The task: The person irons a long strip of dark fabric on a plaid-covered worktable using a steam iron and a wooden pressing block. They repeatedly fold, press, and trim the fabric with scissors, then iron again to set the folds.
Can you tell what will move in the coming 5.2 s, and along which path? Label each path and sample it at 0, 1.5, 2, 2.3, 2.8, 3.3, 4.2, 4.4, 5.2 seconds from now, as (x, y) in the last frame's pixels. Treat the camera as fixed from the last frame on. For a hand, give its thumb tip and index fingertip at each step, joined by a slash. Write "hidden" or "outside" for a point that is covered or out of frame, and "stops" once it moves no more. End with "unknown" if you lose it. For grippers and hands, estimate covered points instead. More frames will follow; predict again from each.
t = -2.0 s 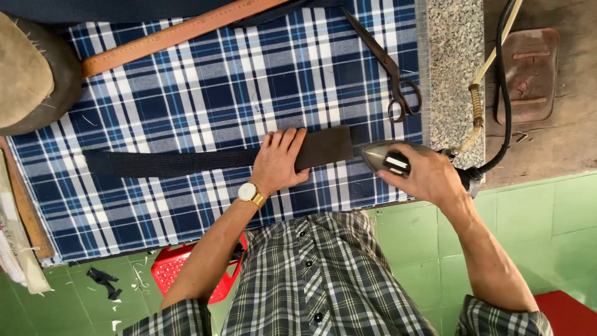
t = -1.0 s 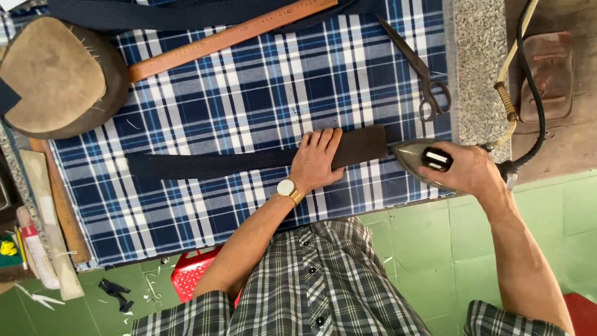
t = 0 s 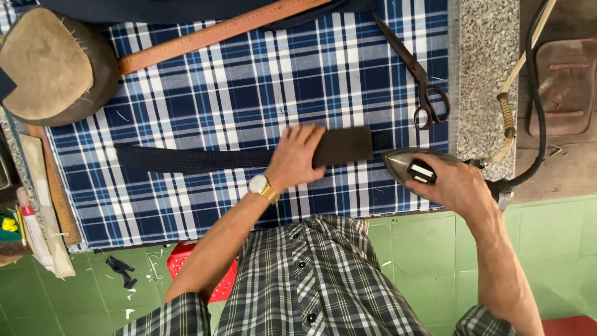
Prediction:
steam iron with black handle: (437, 174) (285, 179) (288, 177) (256, 174) (248, 174) (250, 174) (226, 171) (238, 169) (192, 165)
dark wooden pressing block: (331, 147) (265, 85) stops
narrow folded dark fabric strip: (250, 159) (230, 162) (225, 163) (206, 165) (193, 166) (189, 165) (148, 172) (146, 174) (95, 178)
left hand: (329, 172)/(324, 130) (200, 166)/(204, 165) (199, 167)/(205, 169) (189, 172)/(200, 167) (182, 163)/(187, 157) (183, 166)/(189, 165) (160, 160)/(166, 156) (155, 160)/(162, 161) (142, 166)/(158, 163)
right hand: (410, 184)/(414, 156) (256, 176)/(275, 159) (260, 174)/(280, 159) (224, 178)/(237, 159) (219, 177)/(232, 158) (223, 176)/(234, 157) (195, 179)/(210, 160) (210, 175)/(224, 158) (159, 178)/(170, 157)

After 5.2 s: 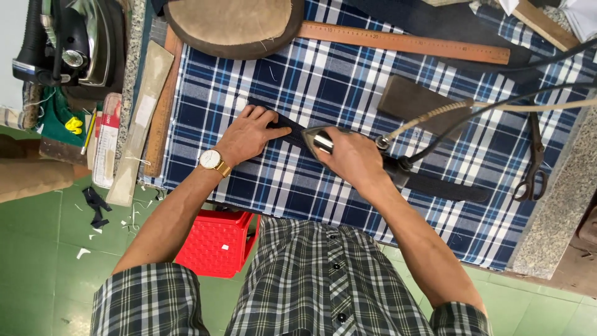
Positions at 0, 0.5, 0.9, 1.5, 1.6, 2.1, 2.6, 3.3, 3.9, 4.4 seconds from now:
steam iron with black handle: (351, 154) (349, 157) (349, 156) (346, 154) (342, 152) (320, 136) (295, 124) (293, 129) (299, 124) (299, 120)
dark wooden pressing block: (423, 108) (423, 108) (423, 108) (423, 108) (423, 108) (423, 108) (423, 108) (417, 130) (239, 194) (203, 127)
narrow folded dark fabric strip: (298, 135) (299, 136) (298, 134) (294, 131) (289, 130) (471, 197) stops
left hand: (272, 128)/(286, 132) (274, 128)/(278, 124) (276, 124)/(273, 130) (270, 126)/(272, 127) (268, 125)/(271, 127) (237, 137)/(237, 133) (363, 203)/(368, 194) (410, 154)/(410, 119) (255, 212)/(222, 192) (224, 143)/(182, 123)
right hand: (315, 153)/(324, 136) (318, 153)/(328, 137) (319, 154)/(328, 137) (315, 152)/(323, 133) (310, 153)/(315, 132) (285, 140)/(289, 121) (254, 129)/(263, 106) (248, 134)/(265, 108) (253, 131)/(268, 106) (248, 126)/(264, 103)

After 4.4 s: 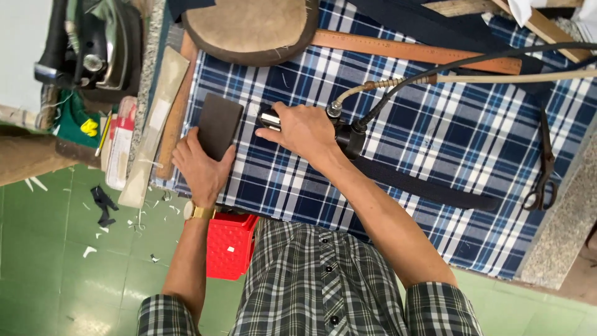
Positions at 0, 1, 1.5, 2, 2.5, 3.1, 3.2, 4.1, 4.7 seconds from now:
steam iron with black handle: (311, 129) (342, 156) (419, 187) (416, 184) (422, 188) (422, 188) (422, 188) (509, 217) (444, 197)
dark wooden pressing block: (215, 133) (228, 135) (326, 143) (325, 144) (326, 144) (319, 143) (317, 143) (324, 143) (327, 141)
left hand: (235, 149)/(195, 128) (243, 152)/(213, 130) (309, 157)/(325, 136) (306, 159)/(324, 125) (306, 159)/(324, 123) (300, 157)/(318, 122) (299, 157)/(317, 121) (304, 157)/(324, 123) (308, 157)/(327, 125)
right hand: (261, 133)/(277, 111) (303, 159)/(310, 144) (377, 190)/(381, 174) (375, 191)/(381, 179) (382, 198)/(383, 167) (383, 196)/(388, 169) (382, 198)/(388, 170) (472, 221)/(474, 211) (399, 198)/(401, 181)

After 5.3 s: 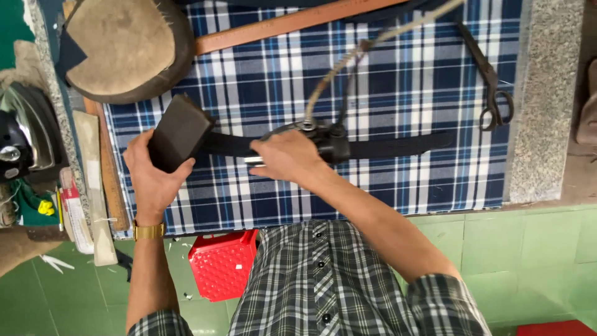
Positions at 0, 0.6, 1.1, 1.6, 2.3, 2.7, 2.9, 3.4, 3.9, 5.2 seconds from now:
steam iron with black handle: (298, 147) (415, 150) (447, 152) (430, 153) (400, 151) (401, 150) (400, 150) (442, 156) (522, 188) outside
dark wooden pressing block: (177, 135) (289, 152) (302, 150) (283, 149) (286, 151) (293, 152) (292, 151) (298, 151) (401, 153) (401, 152)
left hand: (193, 160)/(151, 128) (297, 174)/(291, 135) (308, 168)/(310, 130) (282, 156)/(286, 131) (289, 173)/(291, 132) (299, 170)/(300, 132) (298, 171)/(300, 132) (304, 171)/(306, 132) (402, 168)/(420, 146) (401, 172)/(413, 144)
right hand: (253, 175)/(255, 153) (379, 170)/(382, 160) (414, 167)/(419, 157) (395, 179)/(392, 149) (363, 175)/(362, 152) (370, 166)/(366, 148) (371, 165)/(367, 149) (412, 164)/(412, 155) (497, 180)/(503, 180) outside/(591, 108)

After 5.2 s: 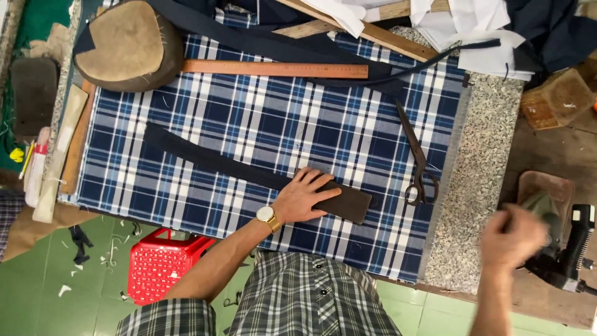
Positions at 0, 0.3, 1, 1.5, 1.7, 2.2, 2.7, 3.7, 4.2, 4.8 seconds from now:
steam iron with black handle: (554, 241) (554, 241) (554, 241) (554, 241) (554, 241) (554, 241) (554, 241) (554, 241) (537, 233) (547, 246)
dark wooden pressing block: (333, 197) (331, 197) (282, 141) stops
narrow folded dark fabric strip: (247, 173) (247, 173) (264, 177) (256, 178) (266, 155) (272, 95) stops
wide dark fabric strip: (266, 45) (266, 45) (266, 45) (266, 45) (266, 45) (272, 51) (292, 64) (288, 204) (276, 195) (276, 195)
left hand: (327, 214)/(340, 191) (326, 211)/(340, 191) (275, 156)/(283, 138) (212, 167)/(212, 160) (211, 154)/(219, 152) (233, 61)/(238, 35) (238, 80)/(244, 78) (230, 184)/(234, 181) (259, 205)/(257, 181) (266, 208)/(259, 181)
right hand: (510, 208)/(503, 205) (390, 212)/(390, 205) (363, 207)/(371, 194) (367, 191)/(370, 185) (386, 165)/(387, 158) (379, 151)/(404, 141) (392, 156)/(421, 153) (369, 220)/(370, 212) (526, 223)/(560, 214) (562, 219)/(563, 236)

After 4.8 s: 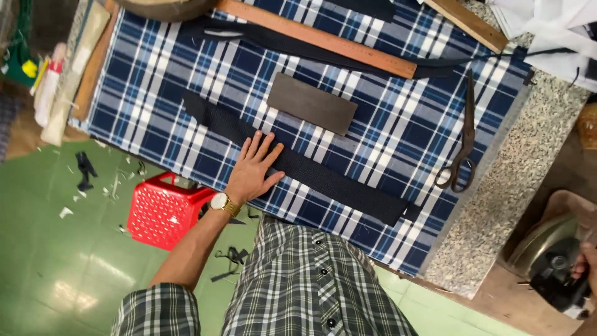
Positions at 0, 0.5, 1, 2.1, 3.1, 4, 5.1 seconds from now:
steam iron with black handle: (554, 261) (498, 273) (337, 177) (195, 86) (390, 201) (361, 192) (376, 201)
dark wooden pressing block: (312, 104) (312, 104) (312, 104) (312, 104) (321, 104) (237, 116) (199, 100)
left hand: (284, 174)/(282, 144) (287, 173)/(284, 143) (275, 168)/(277, 143) (135, 139)/(125, 129) (311, 123)/(326, 81) (223, 133)/(238, 100) (317, 133)/(318, 137)
right hand: (581, 238)/(577, 256) (505, 250)/(519, 249) (291, 173)/(307, 157) (142, 74)/(164, 60) (355, 188)/(368, 188) (312, 180)/(324, 176) (332, 192)/(344, 194)

